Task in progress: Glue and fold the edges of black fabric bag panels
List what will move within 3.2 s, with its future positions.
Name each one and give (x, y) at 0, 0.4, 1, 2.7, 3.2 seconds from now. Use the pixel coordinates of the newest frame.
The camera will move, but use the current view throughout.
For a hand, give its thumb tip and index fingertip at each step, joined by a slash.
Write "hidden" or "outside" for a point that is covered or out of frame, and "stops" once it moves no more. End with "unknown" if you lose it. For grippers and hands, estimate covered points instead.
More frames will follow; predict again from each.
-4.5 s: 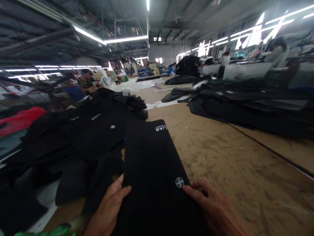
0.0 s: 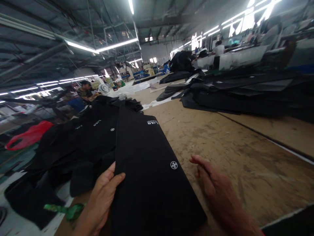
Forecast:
black fabric bag panel with white logos: (150, 170) (149, 169) (152, 168) hidden (190, 166)
left hand: (130, 173)/(128, 155) (130, 171)/(128, 158) (130, 169)/(128, 158) (139, 160)/(139, 156) (140, 162)/(141, 156)
right hand: (200, 169)/(191, 159) (196, 177)/(181, 163) (200, 173)/(189, 162) unknown

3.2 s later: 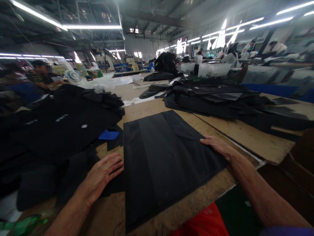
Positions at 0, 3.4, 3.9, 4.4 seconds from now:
black fabric bag panel with white logos: (167, 161) (158, 146) (167, 139) (159, 107)
right hand: (197, 141)/(193, 139) (196, 141)/(191, 141) (199, 122)/(194, 123) (178, 100)/(179, 101)

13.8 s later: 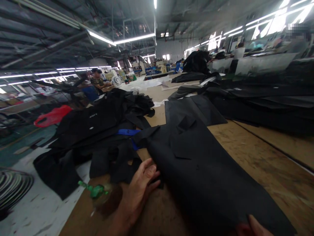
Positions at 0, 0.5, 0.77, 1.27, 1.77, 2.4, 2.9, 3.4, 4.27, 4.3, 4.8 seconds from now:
black fabric bag panel with straps: hidden (199, 177) (188, 178) (190, 178) (181, 162) (182, 142) (182, 144) (181, 147) (175, 179) stops
left hand: (152, 165)/(152, 160) (151, 164)/(144, 158) (148, 168)/(147, 159) outside/(165, 192) (154, 210)/(152, 183) (155, 184)/(155, 172) (179, 168)/(183, 154) (178, 171)/(184, 159) unknown

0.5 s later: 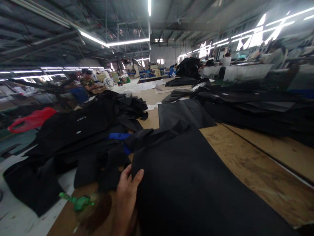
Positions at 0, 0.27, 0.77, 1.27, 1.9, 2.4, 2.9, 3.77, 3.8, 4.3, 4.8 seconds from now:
black fabric bag panel with straps: (191, 180) (181, 181) (184, 181) (174, 166) (175, 145) (175, 147) (175, 150) (168, 184) stops
round glue bottle with green nozzle: (92, 209) (92, 209) (92, 209) (92, 209) (92, 209) (92, 209) (92, 209) (92, 209) (92, 209) (95, 210) (139, 211)
left hand: (144, 169)/(137, 163) (140, 173)/(140, 164) outside/(157, 197) (146, 218)/(145, 189) (147, 190)/(148, 177) (172, 172)/(177, 157) (172, 175)/(177, 162) unknown

